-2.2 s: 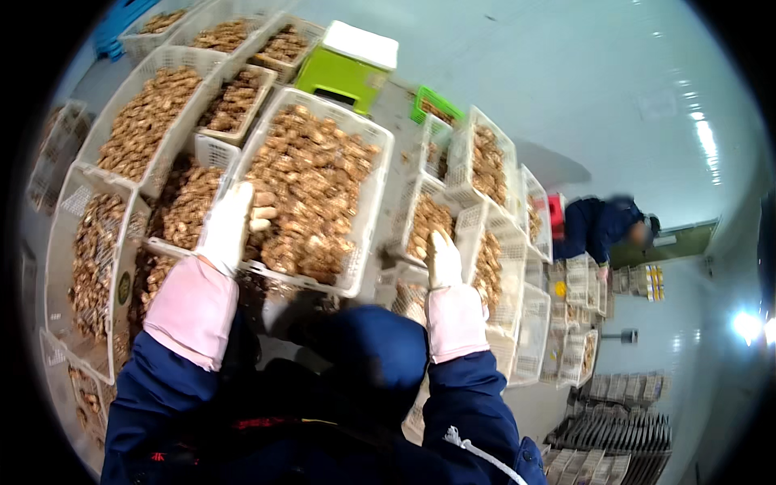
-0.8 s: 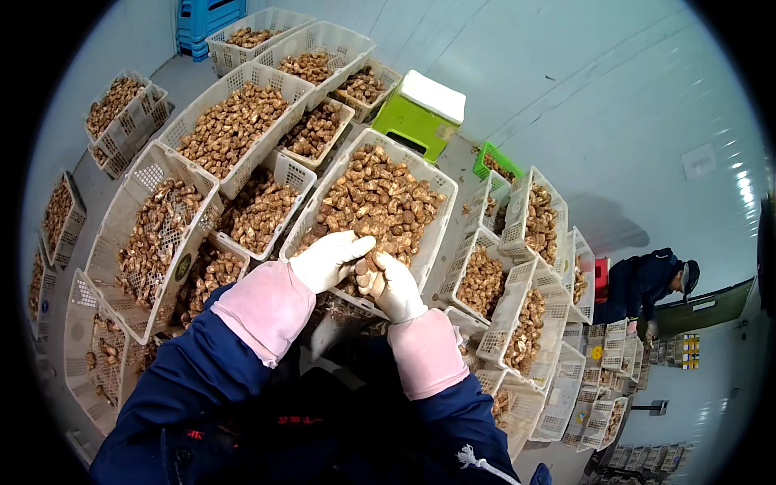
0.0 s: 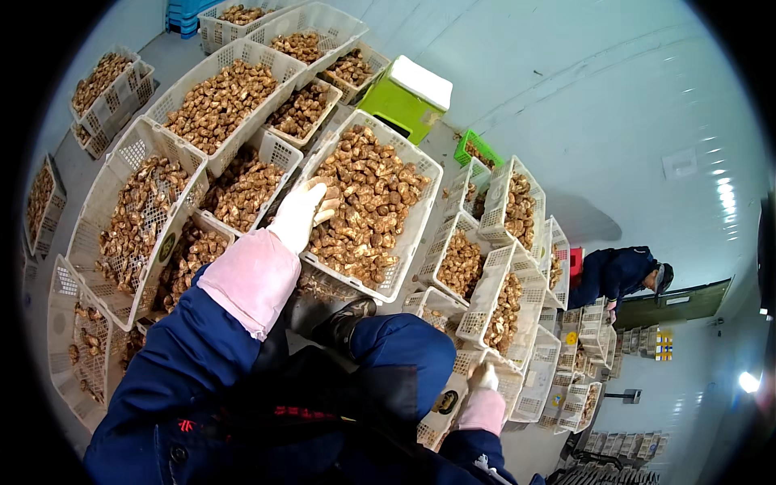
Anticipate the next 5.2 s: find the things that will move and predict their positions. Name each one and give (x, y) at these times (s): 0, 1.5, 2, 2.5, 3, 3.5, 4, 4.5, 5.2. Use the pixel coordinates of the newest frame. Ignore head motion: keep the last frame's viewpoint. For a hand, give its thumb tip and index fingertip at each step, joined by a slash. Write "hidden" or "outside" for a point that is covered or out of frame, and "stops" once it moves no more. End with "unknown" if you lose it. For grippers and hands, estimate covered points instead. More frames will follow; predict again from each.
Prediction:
brown mushroom: hidden hidden (368, 232) (370, 234) (364, 235) (280, 170) (81, 339) hidden hidden
left hand: (319, 184)/(324, 181) (345, 187)/(347, 183) (349, 213)/(349, 205) (363, 226)/(360, 240) (362, 230)/(362, 232) (265, 182)/(284, 177) (84, 323)/(89, 317) (332, 272)/(328, 241) (292, 187)/(298, 182)
right hand: (484, 357)/(478, 351) (347, 237)/(359, 226) (378, 231)/(367, 218) (376, 230)/(366, 226) (356, 244)/(371, 225) (358, 235)/(364, 212) (364, 237)/(366, 222) (336, 261)/(344, 221) (473, 334)/(486, 323)

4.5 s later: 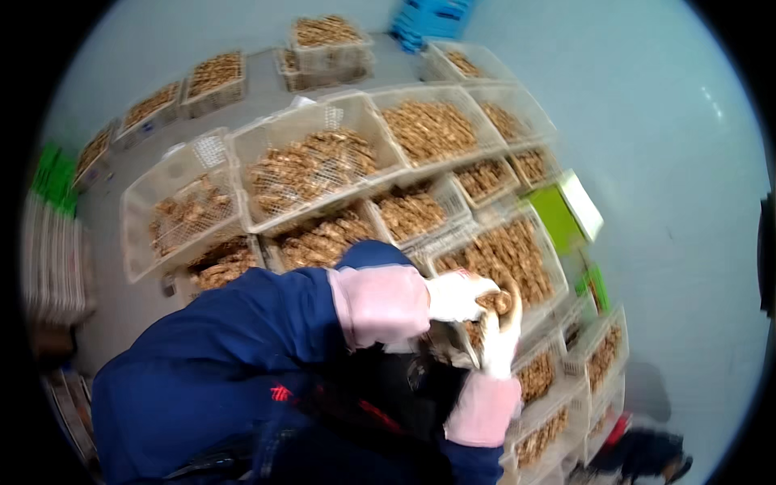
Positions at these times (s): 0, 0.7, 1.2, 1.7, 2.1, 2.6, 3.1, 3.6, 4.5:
brown mushroom: hidden hidden (498, 317) (543, 342) (504, 310) (504, 305) (210, 179) hidden hidden
brown mushroom: hidden hidden hidden hidden hidden hidden hidden (525, 339) (544, 407)
left hand: (485, 315)/(493, 293) (484, 240)/(486, 239) (499, 252)/(498, 253) (501, 266)/(505, 265) (503, 305)/(512, 294) (513, 288)/(516, 278) (196, 161)/(198, 159) (370, 159)/(374, 148) (494, 306)/(498, 303)
right hand: (494, 308)/(512, 287) (518, 439)/(533, 438) (496, 320)/(507, 312) (540, 341)/(548, 329) (496, 319)/(520, 305) (511, 314)/(498, 310) (491, 337)/(492, 338) (536, 338)/(527, 331) (556, 415)/(546, 402)

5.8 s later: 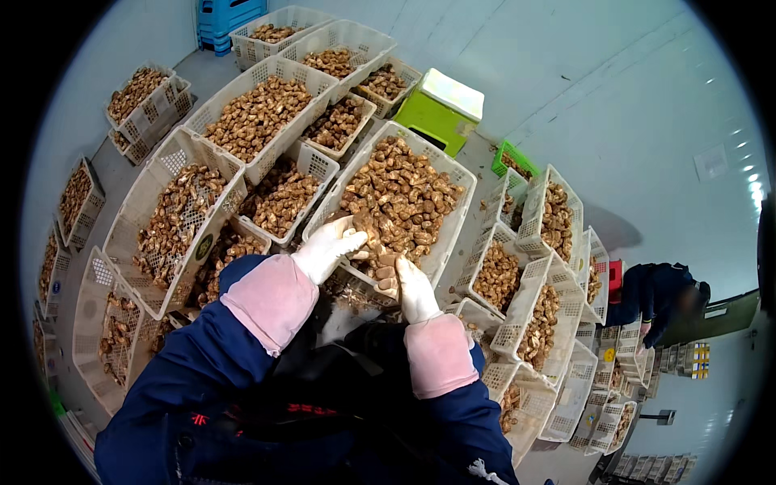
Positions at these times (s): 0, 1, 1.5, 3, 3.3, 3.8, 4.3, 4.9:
brown mushroom: (384, 262) (394, 238) (393, 236) hidden hidden hidden hidden hidden
brown mushroom: hidden hidden hidden hidden hidden (397, 223) (512, 290) (523, 326)
left hand: (361, 230)/(368, 219) (380, 229)/(385, 223) (375, 241)/(386, 218) (345, 191)/(346, 184) (350, 185)/(353, 181) (384, 222)/(387, 208) (366, 209)/(370, 201) (367, 212)/(374, 207)
right hand: (400, 255)/(383, 257) (398, 244)/(402, 220) (400, 252)/(411, 229) (491, 279)/(499, 262) (380, 244)/(395, 221) (393, 229)/(400, 215) (510, 294)/(514, 286) (523, 337)/(533, 323)

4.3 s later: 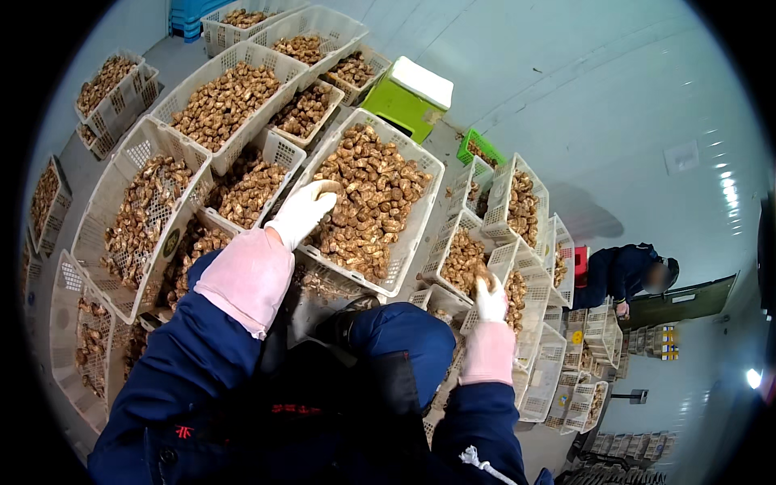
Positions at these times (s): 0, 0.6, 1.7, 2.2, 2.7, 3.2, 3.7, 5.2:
brown mushroom: (483, 275) (496, 310) (500, 353) (502, 361) hidden hidden hidden hidden
left hand: (339, 197)/(343, 189) (341, 200)/(346, 195) (334, 206)/(336, 200) (336, 207)/(336, 198) (340, 207)/(341, 197) (321, 190)/(325, 186) (315, 165)/(321, 164) (361, 219)/(368, 197)
right hand: (481, 280)/(485, 271) (497, 321)/(505, 307) (492, 367)/(504, 354) (501, 371)/(511, 361) (495, 418)/(509, 407) (451, 277)/(455, 260) (333, 272)/(332, 266) (363, 229)/(376, 211)

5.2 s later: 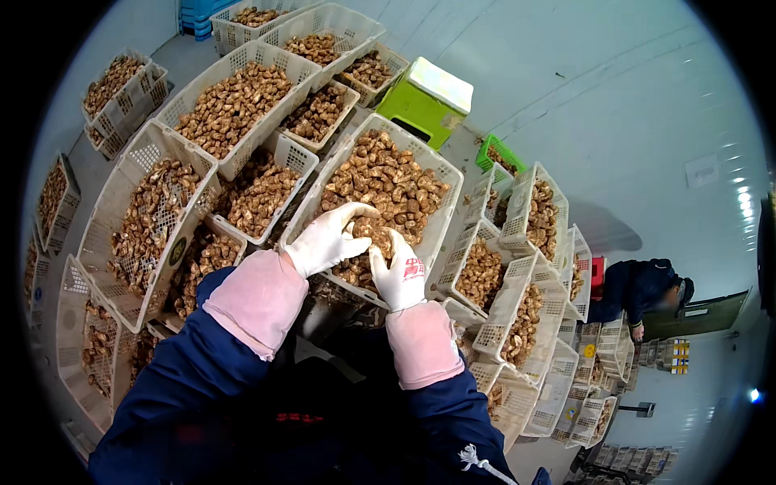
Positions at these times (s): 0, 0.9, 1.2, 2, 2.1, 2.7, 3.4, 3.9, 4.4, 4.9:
brown mushroom: (370, 230) (499, 389) hidden hidden hidden hidden hidden hidden hidden hidden
brown mushroom: hidden hidden hidden (446, 318) (446, 318) (448, 312) (504, 393) (512, 421) hidden hidden
left hand: (370, 240)/(378, 215) (337, 189)/(339, 177) (327, 182)/(327, 172) (309, 215)/(310, 205) (306, 221)/(309, 211) (330, 252)/(331, 243) (328, 238)/(333, 227) (320, 248)/(326, 235) (334, 274)/(339, 261) (338, 285)/(346, 274)
right hand: (373, 249)/(387, 229) (500, 380)/(515, 373) (435, 285)/(437, 267) (431, 392)/(432, 386) (421, 378)/(422, 373) (426, 316)/(433, 314) (476, 387)/(490, 381) (488, 415)/(501, 407) (437, 356)/(444, 347) (430, 329)/(438, 325)

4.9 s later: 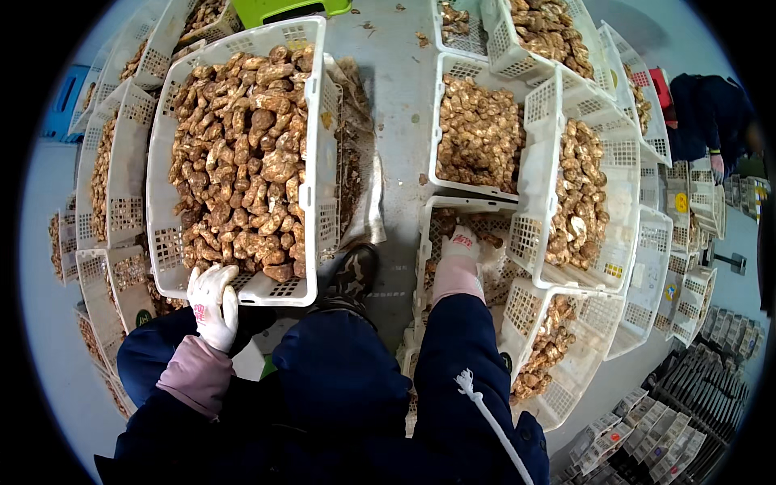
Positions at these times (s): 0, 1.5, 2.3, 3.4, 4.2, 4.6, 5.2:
brown mushroom: (447, 223) (542, 350) hidden hidden hidden hidden hidden
brown mushroom: hidden hidden hidden hidden (218, 217) (165, 244) (171, 245)
left hand: (229, 290)/(232, 271) (182, 298)/(184, 275) (98, 235)/(109, 209) (139, 245)/(152, 215) (80, 241)/(90, 215) (128, 237)/(148, 218) (146, 248)/(159, 228)
right hand: (450, 234)/(461, 222) (532, 366)/(559, 338) (225, 246)/(220, 217) (461, 234)/(477, 207) (211, 232)/(224, 195) (173, 261)/(175, 214) (176, 266)/(181, 213)

